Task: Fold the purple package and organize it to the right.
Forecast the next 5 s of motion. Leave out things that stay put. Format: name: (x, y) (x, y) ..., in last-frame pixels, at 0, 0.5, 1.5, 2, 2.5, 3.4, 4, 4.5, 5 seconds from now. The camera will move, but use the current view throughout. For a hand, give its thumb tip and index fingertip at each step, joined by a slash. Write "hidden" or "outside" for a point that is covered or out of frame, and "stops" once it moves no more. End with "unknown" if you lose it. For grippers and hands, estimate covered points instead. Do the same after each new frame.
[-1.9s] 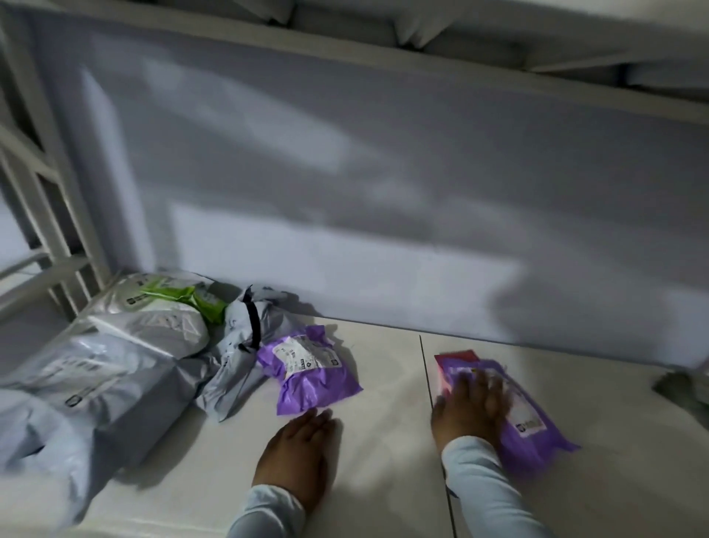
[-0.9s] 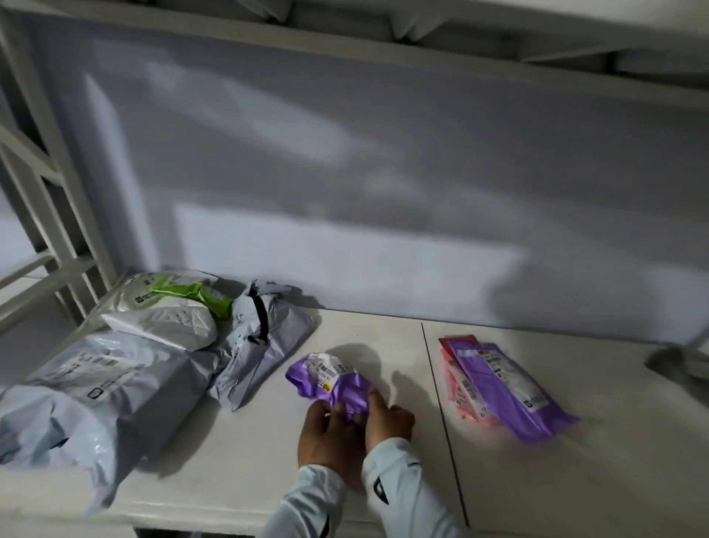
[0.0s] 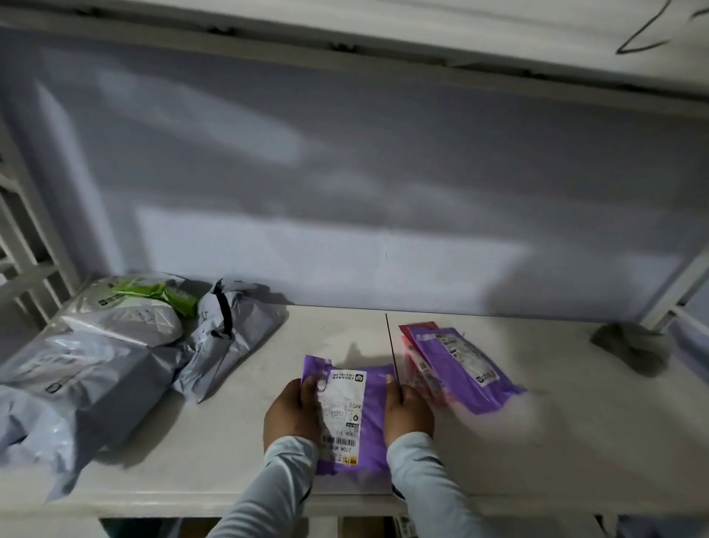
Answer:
purple package with white label: (348, 416) (355, 439) (354, 441) (349, 446) (355, 444) (341, 447) (349, 432) (453, 349) (459, 356)
left hand: (308, 375)/(311, 401) (326, 400)/(312, 365) (354, 421)/(344, 397) (333, 417)/(329, 382) (315, 416)/(288, 390) (307, 409)/(292, 380) (322, 386)/(322, 384) (368, 357)/(382, 361) (379, 377)/(393, 381)
right hand: (394, 374)/(390, 397) (391, 406)/(392, 389) (357, 424)/(364, 411) (356, 430)/(356, 422) (322, 444)/(329, 441) (370, 397)/(390, 379) (373, 422)/(388, 399) (473, 340)/(460, 347) (471, 358)/(500, 328)

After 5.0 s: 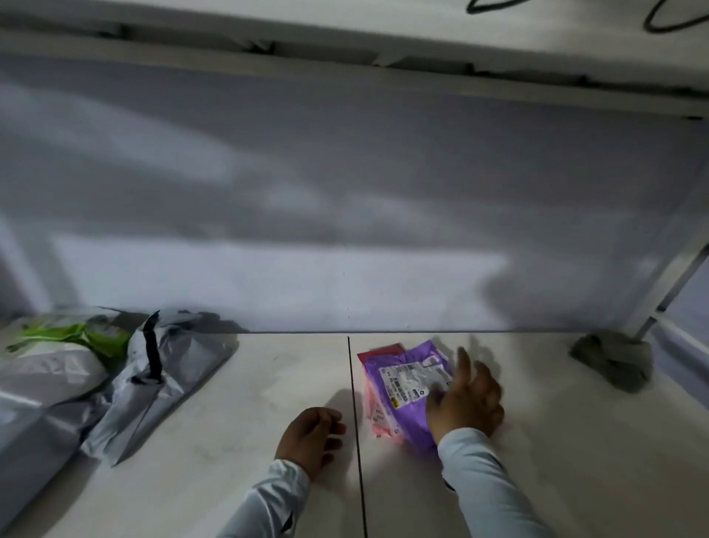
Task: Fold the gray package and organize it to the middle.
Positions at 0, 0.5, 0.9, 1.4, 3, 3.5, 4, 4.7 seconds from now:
gray package with black strip: (157, 377) (157, 377) (153, 372) (165, 379) (252, 432) (269, 418) (265, 436) (276, 456)
left hand: (327, 420)/(341, 425) (217, 414)/(217, 401) (133, 441)/(154, 405) (169, 431)/(187, 418) (226, 437)/(223, 438) (230, 434)/(220, 430) (224, 439)/(196, 419) (196, 420)/(202, 442)
right hand: (432, 389)/(463, 352) (387, 384)/(399, 361) (301, 435)/(301, 406) (250, 461)/(251, 445) (307, 399)/(264, 409) (302, 420)/(302, 423) (359, 401)/(373, 392) (347, 397)/(344, 414)

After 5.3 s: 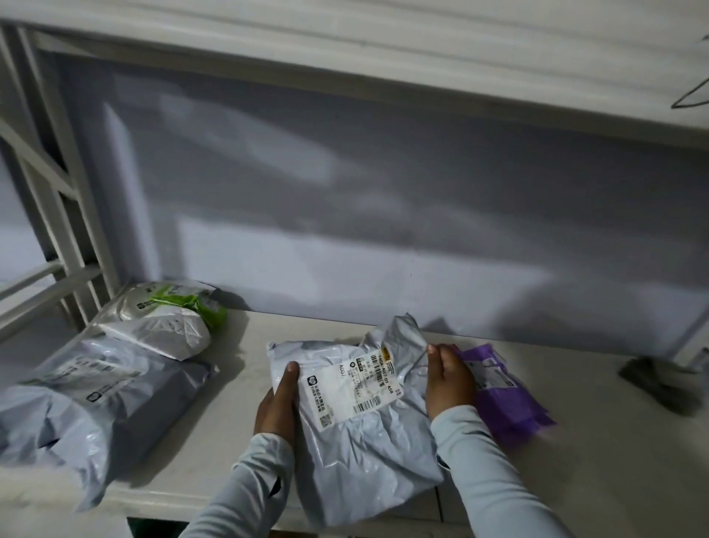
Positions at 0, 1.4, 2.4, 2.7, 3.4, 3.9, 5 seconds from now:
left hand: (299, 358)/(314, 376) (361, 462)/(364, 451) (364, 433)/(354, 403) (361, 426)/(350, 401) (357, 418)/(347, 388) (356, 401)/(342, 371) (349, 375)/(334, 347)
right hand: (433, 348)/(427, 362) (385, 512)/(371, 446) (366, 437)/(359, 412) (363, 432)/(352, 407) (359, 413)/(354, 389) (357, 402)/(355, 376) (361, 382)/(369, 355)

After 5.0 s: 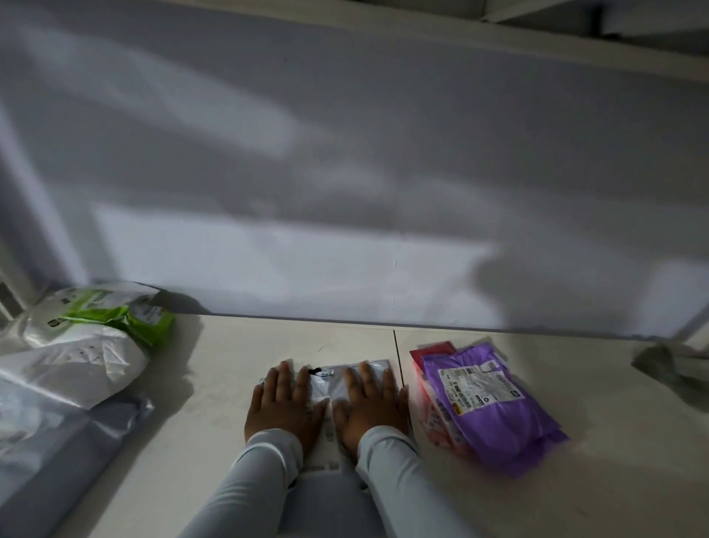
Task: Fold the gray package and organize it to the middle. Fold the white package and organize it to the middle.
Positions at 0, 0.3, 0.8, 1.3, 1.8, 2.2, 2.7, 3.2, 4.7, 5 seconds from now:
gray package with black strip: (329, 435) (325, 438) (324, 437) (313, 441) (328, 453) (331, 462) (336, 468) (324, 473) (372, 396) (366, 421)
left hand: (323, 395)/(304, 359) (320, 397)/(313, 359) (318, 392)/(313, 359) (338, 434)/(327, 395) (340, 439)/(330, 402) (338, 447)/(334, 410) (297, 462)/(318, 419) outside/(318, 501) (420, 430)/(410, 384) (346, 443)/(353, 415)
right hand: (338, 401)/(348, 365) (325, 404)/(322, 369) (323, 399)/(325, 362) (328, 395)/(324, 366) (350, 433)/(346, 411) (355, 466)/(357, 426) (377, 461)/(366, 438) (385, 463)/(391, 461) (344, 534)/(349, 505) (395, 510)/(397, 463)

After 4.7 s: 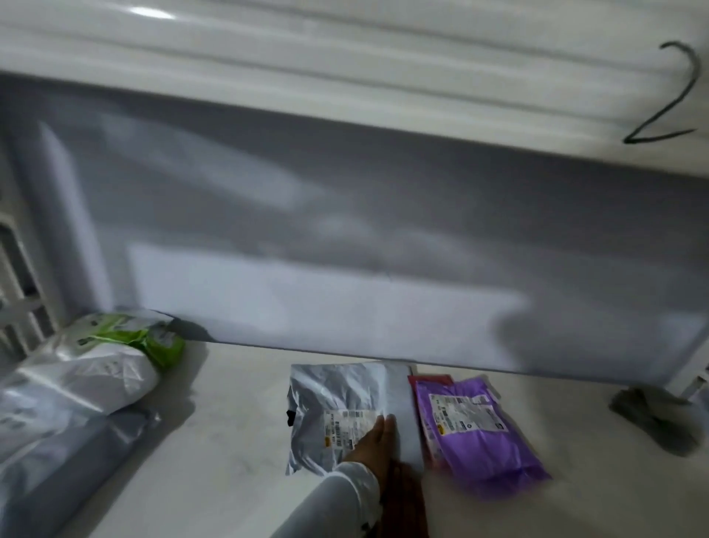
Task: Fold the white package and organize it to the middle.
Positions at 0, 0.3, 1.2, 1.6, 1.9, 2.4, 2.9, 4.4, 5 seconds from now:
white package: (95, 377) (95, 377) (106, 370) (113, 368) (144, 366) (277, 354) (321, 395) (262, 433) (251, 444)
large gray package: (53, 460) (53, 460) outside outside outside outside stops
left hand: (397, 455)/(391, 412) (327, 460)/(336, 437) (31, 452)/(44, 429) (45, 443)/(41, 433) (77, 396)/(64, 409) (209, 346)/(229, 375) (267, 384)/(272, 388) (211, 514)/(208, 534) (233, 432)/(238, 423)
right hand: outside/(330, 536) (369, 528)/(375, 486) (89, 408)/(106, 397) (110, 392)/(114, 391) (160, 345)/(175, 344) (305, 379)/(298, 373) (365, 362)/(371, 371) (271, 463)/(278, 440) (267, 487)/(264, 468)

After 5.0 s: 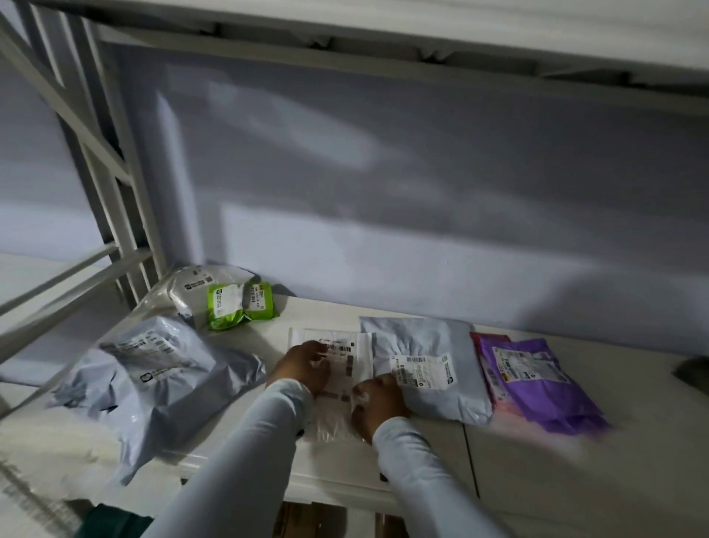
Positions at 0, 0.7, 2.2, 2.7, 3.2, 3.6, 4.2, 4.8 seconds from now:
white package: (331, 379) (328, 374) (329, 376) (328, 378) (329, 372) (341, 388) (424, 355) (416, 352)
left hand: (329, 361)/(330, 356) (326, 400)/(324, 365) (328, 363)/(322, 337) (328, 362)/(323, 335) (326, 362)/(304, 336) (320, 345)/(306, 354) (409, 383)/(404, 342) (371, 377)/(355, 360)
right hand: (356, 409)/(350, 395) (329, 410)/(330, 378) (334, 377)/(336, 380) (332, 369)/(333, 355) (331, 366)/(357, 360) (375, 350)/(400, 338) (454, 362)/(472, 327) (408, 373)/(413, 365)

